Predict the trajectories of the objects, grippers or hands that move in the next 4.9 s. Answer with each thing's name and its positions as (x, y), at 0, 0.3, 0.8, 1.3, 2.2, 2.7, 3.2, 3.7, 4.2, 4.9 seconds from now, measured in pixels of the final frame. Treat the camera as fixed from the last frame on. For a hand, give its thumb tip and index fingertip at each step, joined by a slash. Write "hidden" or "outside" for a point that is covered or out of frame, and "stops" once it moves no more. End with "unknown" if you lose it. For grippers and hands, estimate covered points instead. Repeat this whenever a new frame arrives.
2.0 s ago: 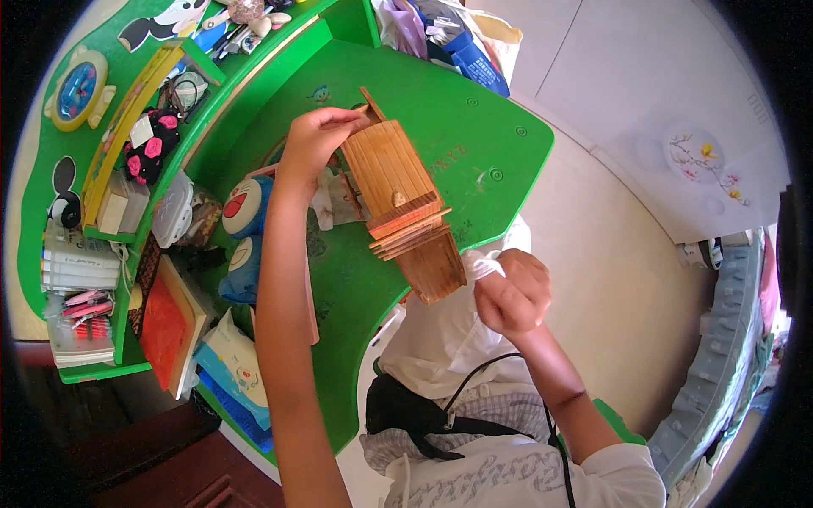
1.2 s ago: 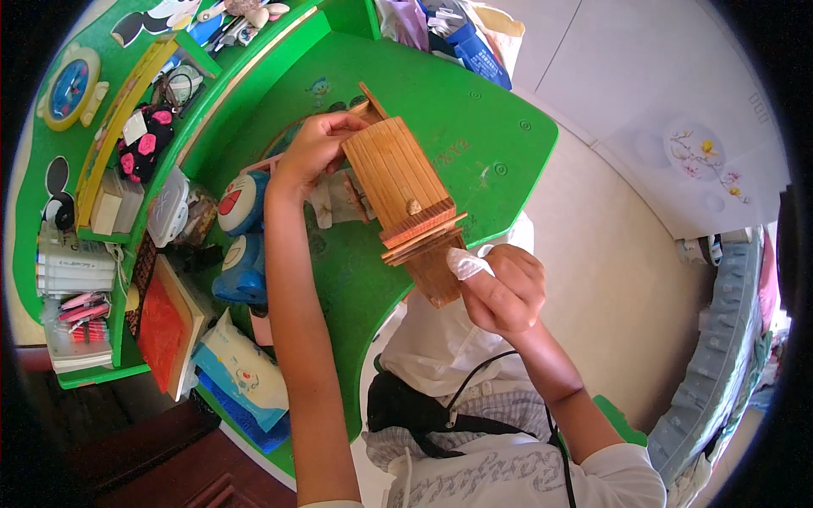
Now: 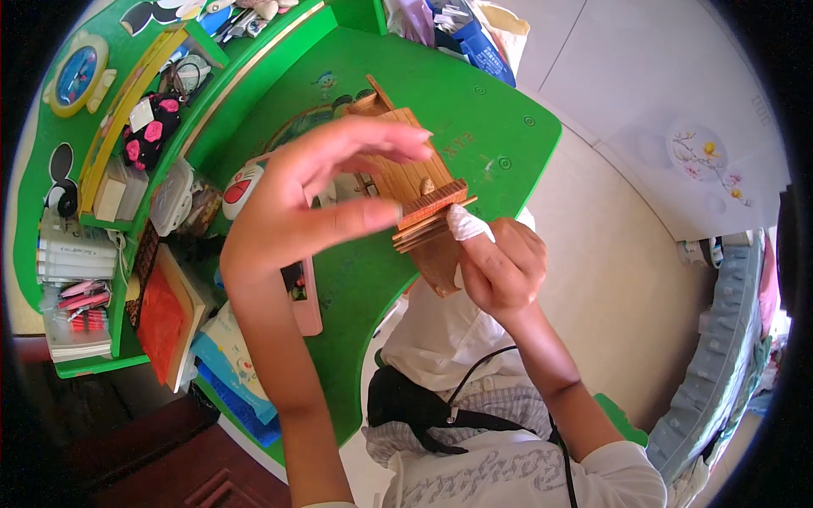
white wet wipe: (466, 225) (469, 224) (477, 218) (467, 221) (486, 222) (473, 218) (442, 231) (445, 231) (465, 222) (444, 232)
left hand: (392, 189)/(408, 125) (426, 260)/(457, 151) (402, 251)/(471, 171) (398, 260)/(467, 176) (401, 255)/(460, 178) stops
right hand: (469, 242)/(456, 215) (453, 241)/(452, 212) (480, 231)/(470, 206) (459, 238)/(460, 217) (467, 238)/(469, 213) (455, 230)/(456, 207) (433, 248)/(424, 220) (437, 247)/(426, 222) (445, 235)/(446, 208) (433, 250)/(423, 226)

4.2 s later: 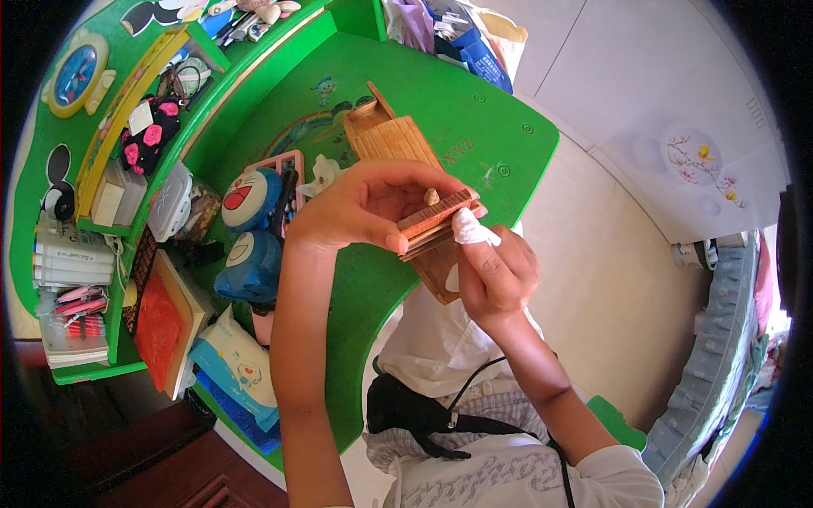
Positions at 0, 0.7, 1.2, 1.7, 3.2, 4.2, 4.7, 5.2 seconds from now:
white wet wipe: (471, 230) (451, 239) (451, 237) (444, 245) (480, 216) (455, 215) (499, 200) (514, 229)
right hand: (451, 243)/(454, 216) (440, 257)/(431, 234) (437, 254)/(430, 230) (435, 261)/(426, 236) (464, 235)/(470, 208) (451, 241)/(453, 214) (500, 221)/(498, 200) (516, 225)/(508, 213)

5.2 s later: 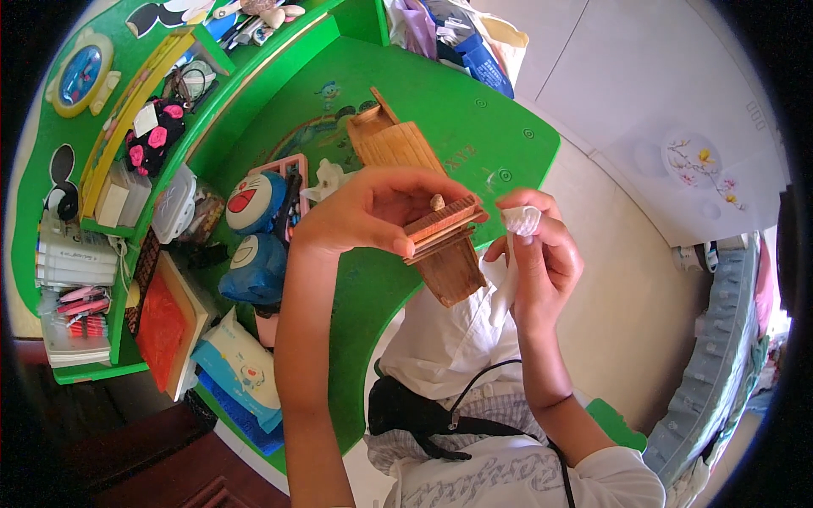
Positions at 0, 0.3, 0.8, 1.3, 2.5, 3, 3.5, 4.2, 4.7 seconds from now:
white wet wipe: (516, 234) (518, 241) (485, 265) (481, 260) (487, 236) (481, 242) (490, 252) (473, 246) (465, 256)
left hand: (413, 259)/(466, 197) (408, 261)/(463, 191) (411, 262)/(468, 192) (412, 260)/(470, 187) (422, 259)/(478, 185) unknown
right hand: (518, 229)/(509, 217) (525, 248)/(511, 234) (498, 264)/(491, 254) (481, 273)/(481, 253) (478, 254)/(482, 225) (466, 256)/(473, 227) (474, 259)/(483, 235) (473, 256)/(469, 231) (456, 269)/(459, 241)

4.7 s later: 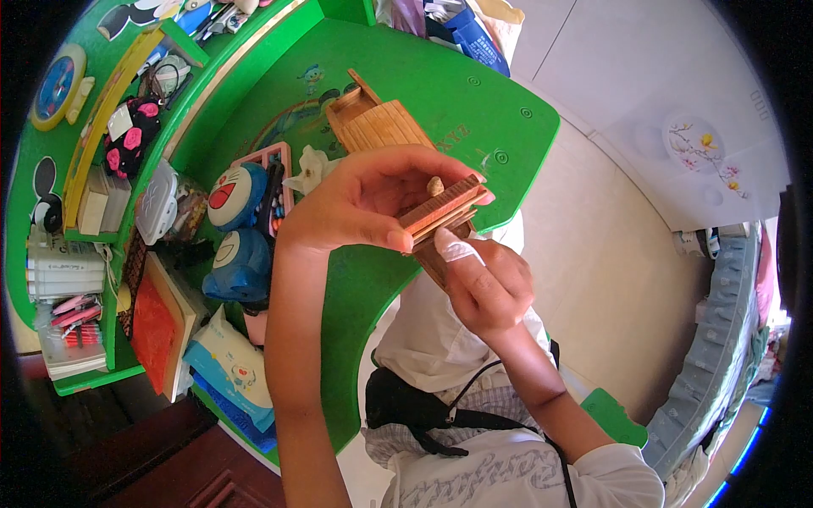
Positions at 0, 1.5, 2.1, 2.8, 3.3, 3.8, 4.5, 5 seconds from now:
white wet wipe: (456, 249) (464, 240) (441, 258) (450, 250) (444, 256) (430, 260) (469, 241) (449, 250)
right hand: (447, 262)/(448, 233) (451, 255)/(453, 225) (436, 273)/(432, 244) (438, 272)/(436, 241) (437, 270)/(432, 242) (428, 282)/(418, 250) (465, 244)/(454, 228) (446, 261)/(436, 239)

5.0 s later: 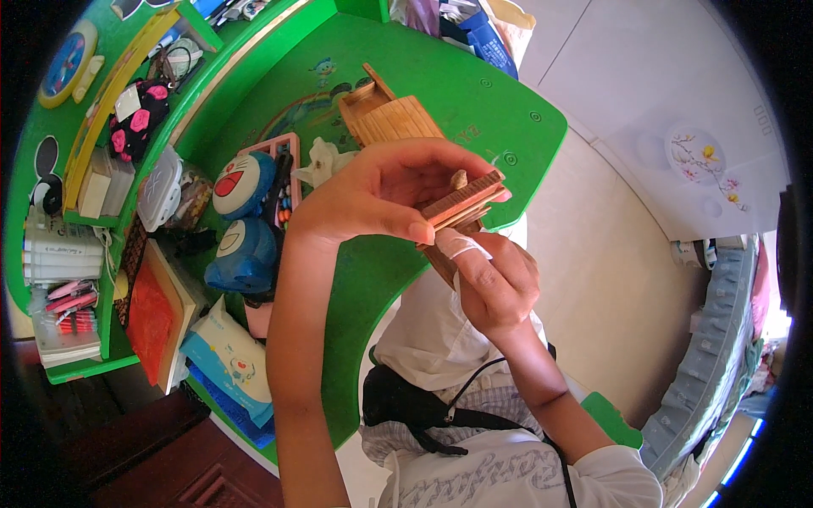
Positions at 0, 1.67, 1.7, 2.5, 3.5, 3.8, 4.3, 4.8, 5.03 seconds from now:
white wet wipe: (461, 246) (484, 238) (485, 237) (494, 236) (479, 236) (490, 231) (481, 232) (501, 234) (502, 245)
right hand: (457, 258)/(450, 234) (470, 241)/(476, 217) (473, 240)/(478, 216) (496, 233)/(494, 211) (464, 247)/(471, 226) (474, 245)/(483, 218) (463, 244)/(471, 223) (497, 230)/(499, 213) (507, 233)/(508, 217)

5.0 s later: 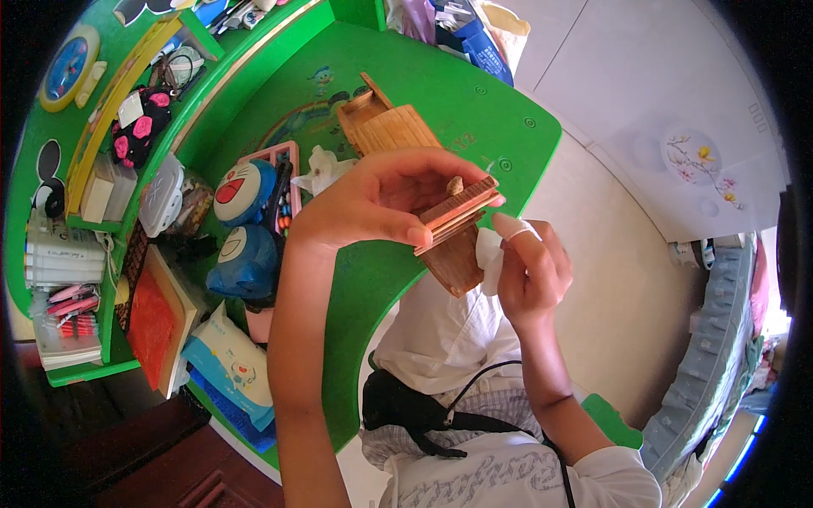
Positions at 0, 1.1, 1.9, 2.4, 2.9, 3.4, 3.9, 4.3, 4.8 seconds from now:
wooden model boat: (436, 207) (437, 207) (437, 206) (436, 205) (431, 191) (439, 205) (445, 217) (439, 212) (435, 211)
white wet wipe: (497, 249) (442, 263) (482, 241) (504, 250) (527, 261) (550, 264) (555, 246) (513, 225) (490, 210)
left hand: (428, 249)/(478, 177) (427, 247)/(480, 173) (427, 247)/(480, 174) (422, 261)/(480, 170) (411, 211)/(461, 143) (360, 158)/(440, 112) (352, 142)/(454, 123) (333, 142)/(446, 121) (338, 141)/(445, 122)
right hand: (502, 237)/(502, 221) (439, 281)/(438, 255) (478, 248)/(477, 222) (516, 232)/(518, 216) (554, 234)/(554, 220) (584, 238)/(582, 224) (546, 237)/(558, 235) (498, 232)/(498, 211) (484, 225)/(480, 199)

